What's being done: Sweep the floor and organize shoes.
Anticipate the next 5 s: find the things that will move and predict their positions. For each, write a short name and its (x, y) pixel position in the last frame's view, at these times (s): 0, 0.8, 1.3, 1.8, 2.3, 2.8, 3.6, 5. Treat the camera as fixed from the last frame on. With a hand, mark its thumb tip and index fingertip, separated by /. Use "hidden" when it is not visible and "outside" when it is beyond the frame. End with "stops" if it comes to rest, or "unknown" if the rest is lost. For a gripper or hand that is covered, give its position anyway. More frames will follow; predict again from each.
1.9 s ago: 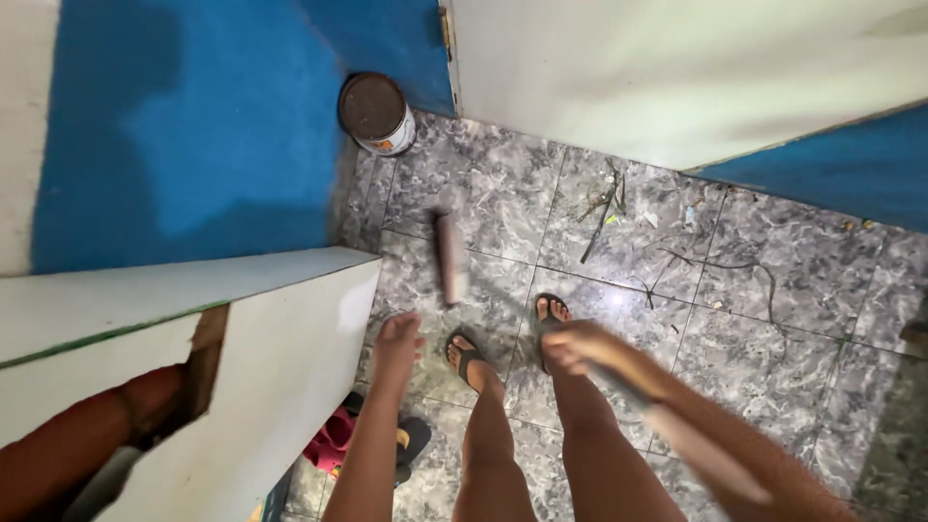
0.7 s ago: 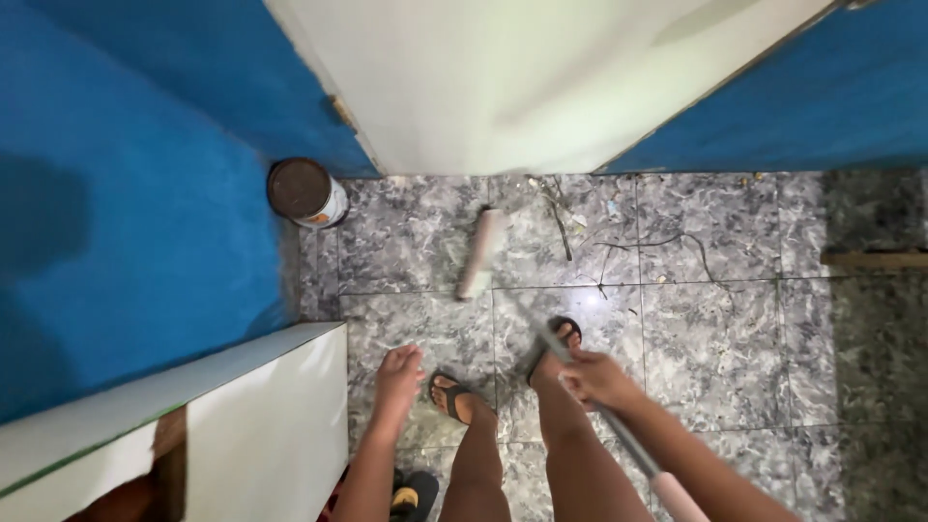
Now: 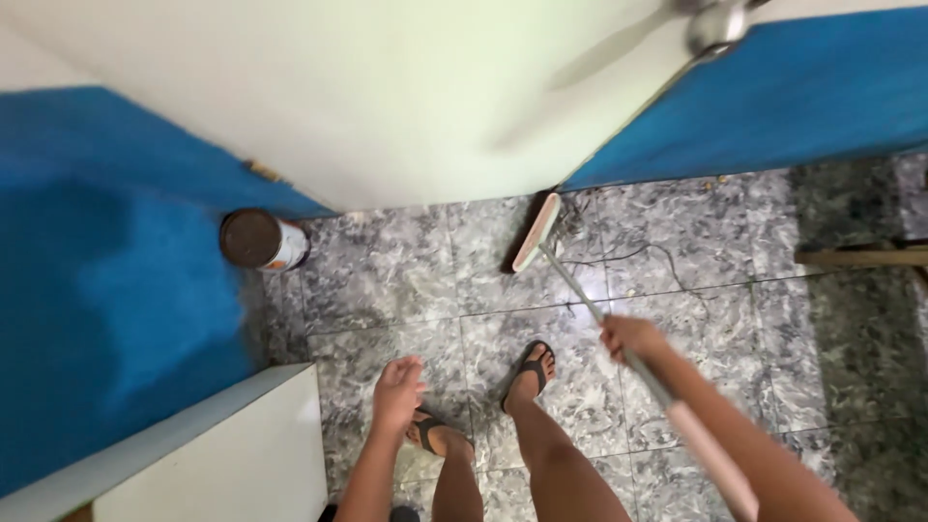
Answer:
broom with pink grip: (597, 315) (665, 337) (716, 484) (632, 441) outside (620, 403) outside outside
pile of twigs and litter: (568, 225) (619, 211) (628, 221) stops
left hand: (416, 364)/(416, 360) (521, 301)/(514, 300) (615, 324)/(611, 322) (638, 343)/(633, 338) (637, 340)/(630, 336) (655, 347)/(649, 343) (782, 430)/(773, 423) (927, 395)/(907, 388)
right hand: (603, 321)/(603, 331) (662, 347)/(659, 336) outside (615, 414)/(604, 429) outside (604, 406)/(604, 412) outside outside

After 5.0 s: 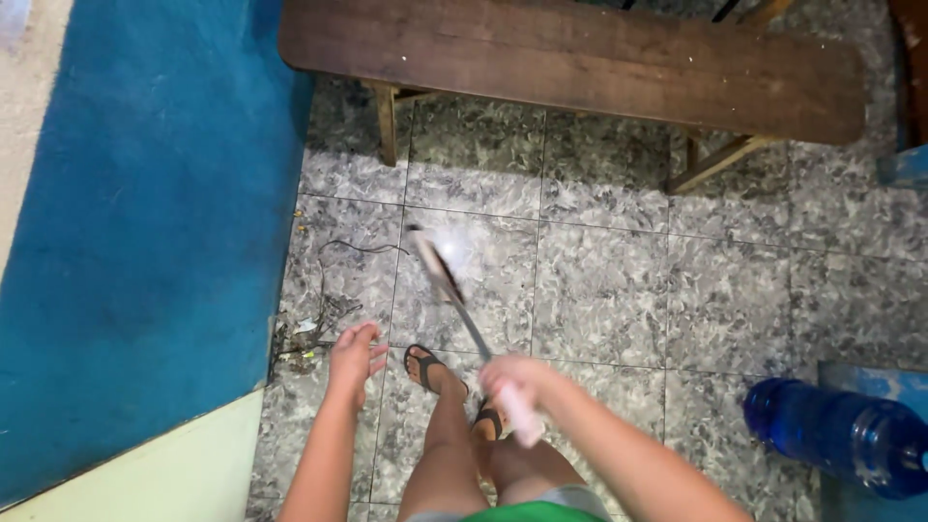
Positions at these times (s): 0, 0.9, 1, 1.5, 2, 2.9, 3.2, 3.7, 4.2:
broom with pink grip: (476, 336) (496, 259) (470, 284) (544, 261) (417, 320) (386, 189) (407, 128) (431, 99) (443, 89)
long wooden bench: (580, 61) (580, 61) (580, 61) (580, 61) (580, 61) (580, 61) (580, 61) (519, 33) (518, 28)
left hand: (371, 329)/(374, 327) (362, 329)/(363, 327) (367, 327)/(369, 326) (364, 329)/(367, 327) (363, 348)/(361, 343) (402, 179)/(400, 186) (410, 131)/(408, 135) (438, 105)/(426, 113) (448, 95)/(437, 99)
right hand: (495, 361)/(493, 369) (504, 295)/(503, 297) (498, 317)/(496, 318) (547, 309)/(550, 317) (455, 346)/(461, 352) (472, 34)/(445, 57) (508, 103)/(504, 134) (568, 108)/(556, 128) (577, 89)/(568, 106)

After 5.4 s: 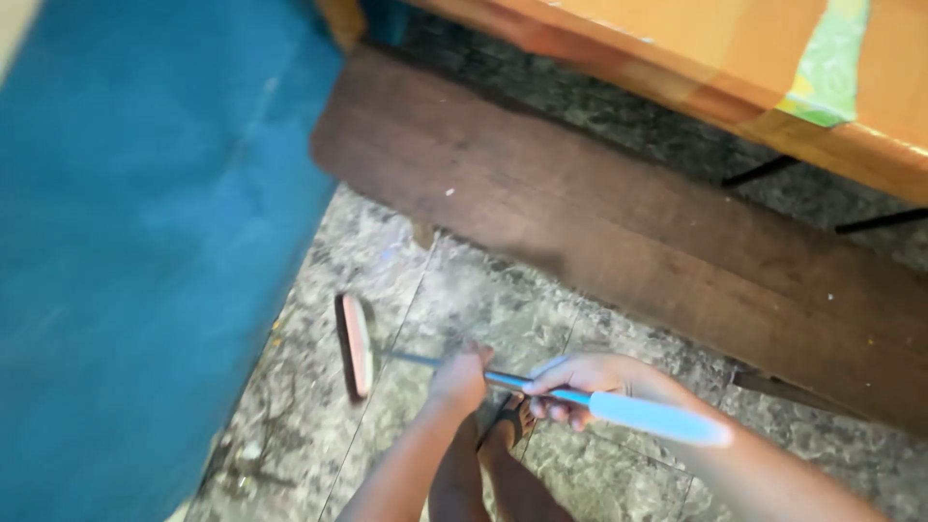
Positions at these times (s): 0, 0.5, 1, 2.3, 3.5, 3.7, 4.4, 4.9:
broom with pink grip: (500, 380) (521, 502) (504, 363) (322, 300) (305, 458) (292, 481) outside outside
pile of twigs and litter: (254, 461) (254, 461) (254, 461) (254, 461) (254, 461) (254, 461) outside outside
left hand: (482, 376)/(492, 355) (346, 499)/(335, 446) outside outside outside outside outside outside
right hand: (531, 375)/(519, 396) outside (507, 417)/(512, 409) (334, 338)/(341, 342) (328, 496)/(334, 456) (334, 517)/(338, 472) outside outside

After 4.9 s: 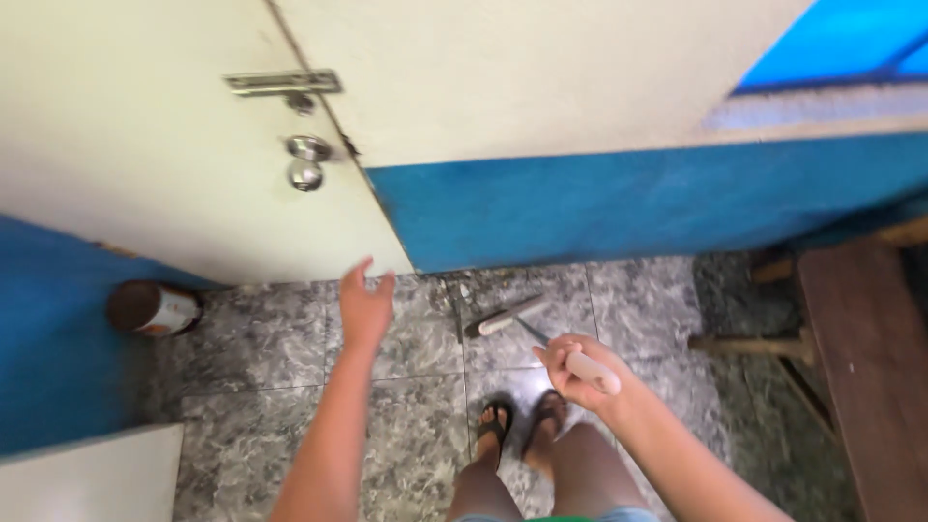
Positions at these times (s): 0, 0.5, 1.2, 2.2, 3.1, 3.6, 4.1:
broom with pink grip: (545, 341) (444, 319) (354, 232) (418, 280) (480, 372) (538, 392) (513, 383)
white door with metal knob and bolt: (167, 138) (118, 108) (67, 25) (132, 41) (87, 193) (40, 359) (39, 378)
left hand: (393, 277)/(371, 261) (344, 175)/(326, 167) (329, 137)/(316, 123) (341, 187)/(340, 204) (321, 326)/(278, 314) (270, 427)/(203, 441) (231, 472)/(153, 498)
right hand: (556, 339)/(536, 345) (450, 256)/(452, 261) (375, 190)/(377, 198) (451, 262)/(455, 274) (488, 363)/(490, 372) (519, 390)/(525, 405) (498, 414)/(495, 420)

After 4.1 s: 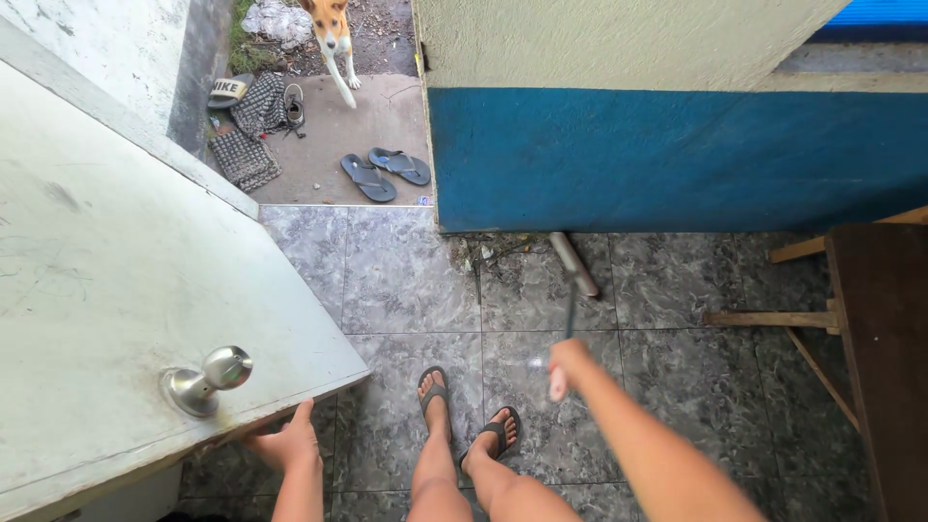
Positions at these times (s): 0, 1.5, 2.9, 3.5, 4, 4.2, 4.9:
broom with pink grip: (568, 322) (518, 328) (345, 246) (335, 207) (274, 219) (274, 201) (252, 229)
white door with metal knob and bolt: (130, 297) (58, 231) stops
left hand: (309, 398)/(237, 421) (326, 278)/(302, 271) (282, 266)/(264, 267) (277, 266)/(261, 268) (277, 273)/(266, 277) (266, 277)/(256, 283) (254, 274)/(256, 279)
right hand: (555, 353)/(551, 358) (500, 363)/(503, 376) (346, 254)/(353, 258) (339, 237)/(345, 239) (266, 229)/(270, 226) (286, 223)/(291, 224) (223, 233)/(229, 231)

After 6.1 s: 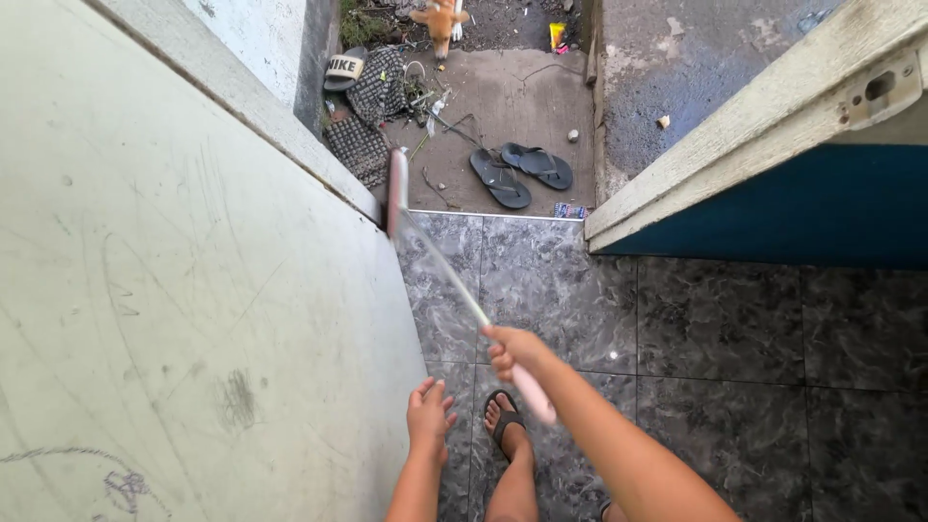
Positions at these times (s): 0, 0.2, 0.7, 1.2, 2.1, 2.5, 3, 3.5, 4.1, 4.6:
broom with pink grip: (461, 287) (479, 286) (585, 371) outside outside outside outside (631, 431) (589, 397) (542, 300)
left hand: (441, 382)/(434, 379) (450, 381)/(443, 376) (593, 378)/(582, 384) (683, 412)/(663, 406) (783, 436)/(755, 425) (742, 441)/(719, 432) (670, 403)/(653, 398) (550, 366)/(543, 369) (558, 359)/(559, 371) (538, 328)/(543, 335)
right hand: (484, 327)/(483, 336) (493, 336)/(496, 340) (639, 519)/(629, 475) outside outside (906, 508)/(898, 490) outside (581, 446)/(583, 443) (550, 441)/(562, 452) (528, 336)/(548, 336)

